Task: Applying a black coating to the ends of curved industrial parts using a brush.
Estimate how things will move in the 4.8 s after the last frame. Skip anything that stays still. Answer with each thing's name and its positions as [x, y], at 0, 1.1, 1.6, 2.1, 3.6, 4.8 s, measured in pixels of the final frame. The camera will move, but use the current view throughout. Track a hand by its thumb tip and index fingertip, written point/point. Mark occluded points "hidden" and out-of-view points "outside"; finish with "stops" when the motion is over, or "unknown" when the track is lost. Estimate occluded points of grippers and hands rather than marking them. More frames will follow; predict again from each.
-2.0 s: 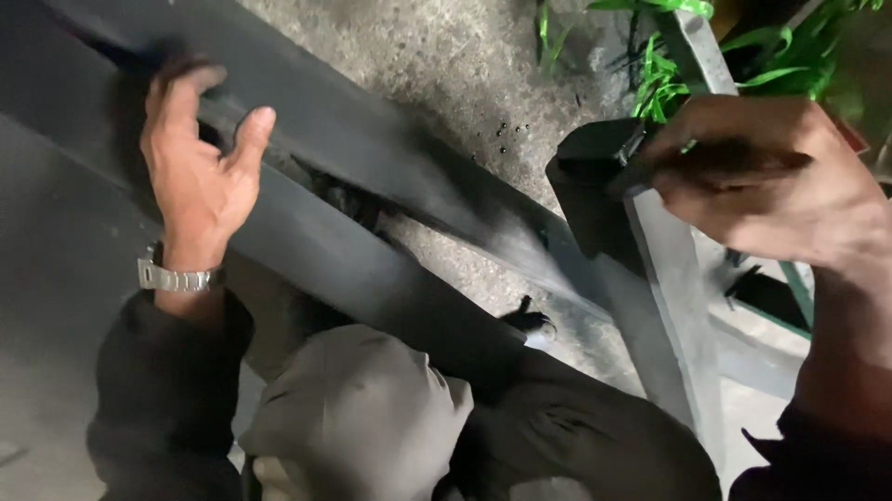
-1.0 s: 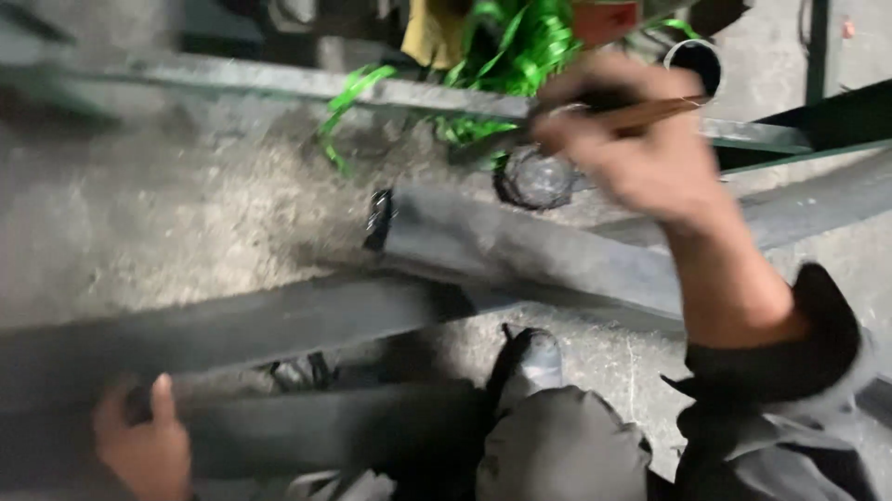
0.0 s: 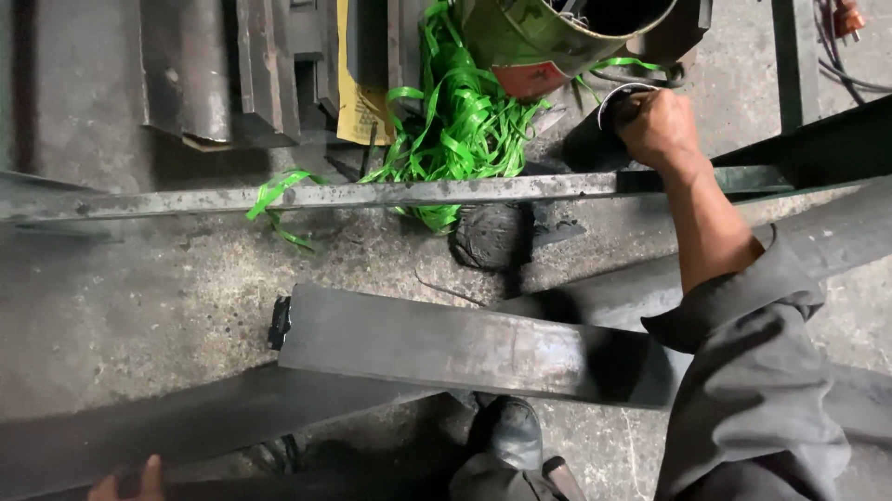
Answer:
paintbrush with wooden handle: [634, 109] hidden hidden outside outside outside
left hand: [154, 455]/[127, 453] [148, 476]/[114, 484] [143, 491]/[108, 470] [106, 475]/[93, 456] outside outside

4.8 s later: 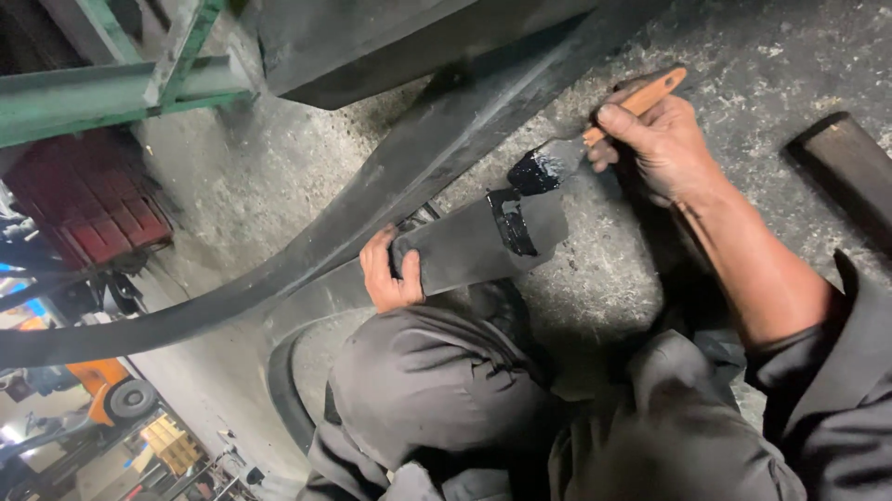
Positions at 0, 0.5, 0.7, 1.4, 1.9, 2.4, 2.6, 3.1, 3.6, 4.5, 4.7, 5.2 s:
paintbrush with wooden handle: [592, 136] [629, 168] [618, 162] [577, 145] [583, 244] [608, 308] [612, 301] [604, 282] [608, 300] [621, 283] [608, 296] [619, 299]
left hand: [415, 252]/[393, 231] [409, 247]/[389, 226] [409, 248]/[387, 228] [408, 249]/[383, 226] [406, 250]/[383, 228] [413, 241]/[391, 219] [413, 240]/[393, 218] [407, 237]/[387, 219] [404, 236]/[385, 218] stops
right hand: [604, 110]/[599, 114] [635, 137]/[629, 144] [634, 142]/[627, 155] [571, 126]/[589, 109] [571, 221]/[589, 211] [593, 305]/[595, 289] [590, 314]/[594, 295] [590, 285]/[591, 271] [598, 318]/[598, 302] [616, 296]/[616, 288] [610, 299]/[609, 289] [604, 300]/[605, 287]

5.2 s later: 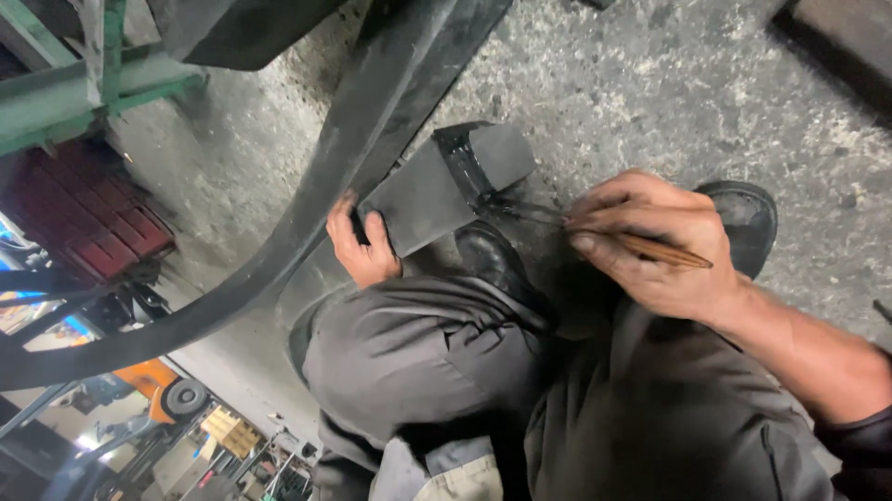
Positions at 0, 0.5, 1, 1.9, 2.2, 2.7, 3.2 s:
paintbrush with wooden handle: [596, 232] [615, 207] [612, 187] [645, 137] [647, 115] [700, 67] hidden
left hand: [374, 216]/[352, 196] [369, 216]/[349, 197] [368, 214]/[349, 196] [303, 156]/[240, 112] [416, 113]/[368, 65] [428, 73]/[401, 14] [394, 38]/outside
right hand: [581, 237]/[579, 222] [608, 213]/[604, 207] [600, 198]/[594, 188] [634, 136]/[627, 134] [630, 115]/[622, 117] [734, 47]/[720, 46] unknown

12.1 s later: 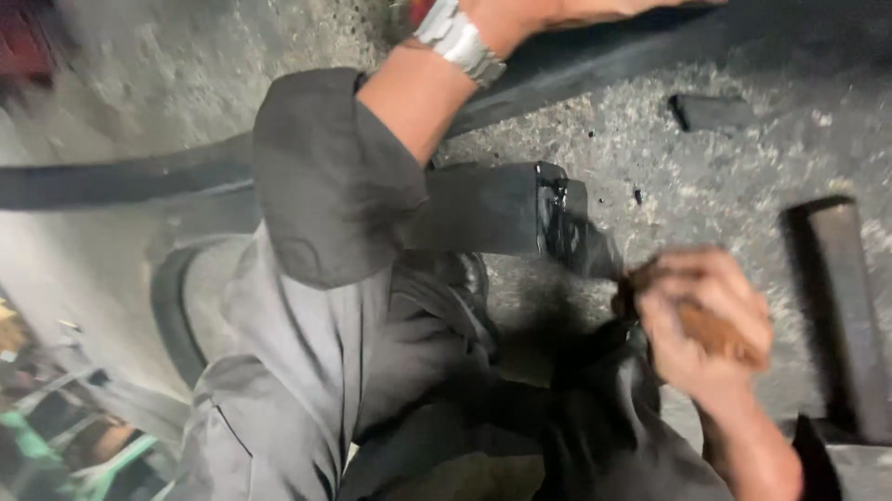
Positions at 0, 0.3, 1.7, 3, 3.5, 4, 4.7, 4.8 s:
paintbrush with wooden handle: [655, 299] [655, 211] [636, 262] [329, 15] outside outside hidden hidden
right hand: [649, 281]/[662, 283] [651, 211]/[662, 206] [661, 273]/[664, 266] [354, 39]/[324, 20] [385, 76]/[358, 30] [400, 22]/outside unknown

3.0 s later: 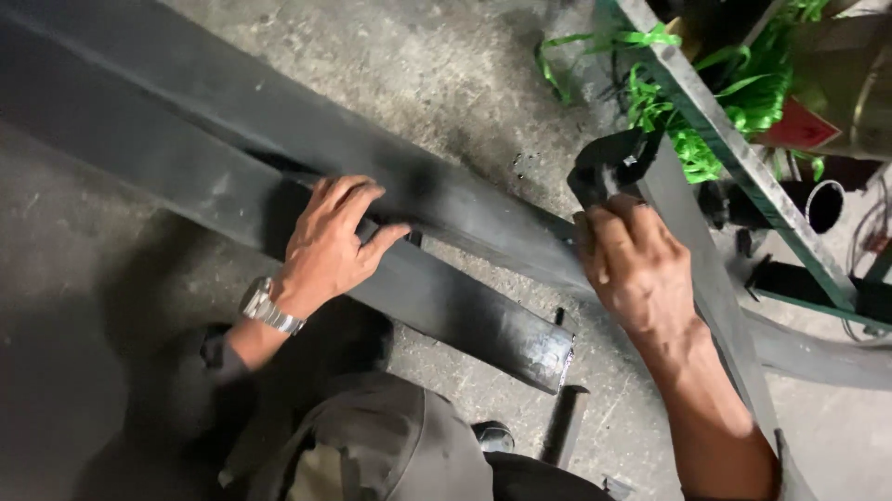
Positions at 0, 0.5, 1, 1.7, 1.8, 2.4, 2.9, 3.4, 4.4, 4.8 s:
paintbrush with wooden handle: [602, 202] [614, 186] [726, 233] outside [874, 356] [792, 356] [793, 350] [781, 353] [800, 359] [801, 356]
round black can lid: hidden [690, 192] [690, 192] [690, 192] [690, 192] [681, 217] [628, 207] [686, 237] outside [889, 223]
left hand: [404, 229]/[378, 190] [416, 220]/[401, 181] [431, 208]/[424, 177] [686, 129]/[701, 85] [813, 160]/[860, 113] [691, 225]/[698, 194] [657, 204]/[661, 173] [699, 248]/[704, 212] outside [853, 246]/outside
right hand: [598, 226]/[605, 208] [567, 240]/[584, 207] [673, 290]/[701, 259] [855, 330]/[890, 317] [852, 322]/[875, 312] [772, 325]/[768, 322] [772, 320]/[770, 316] [763, 321]/[760, 317] [779, 326]/[779, 323] [783, 324]/[783, 317]

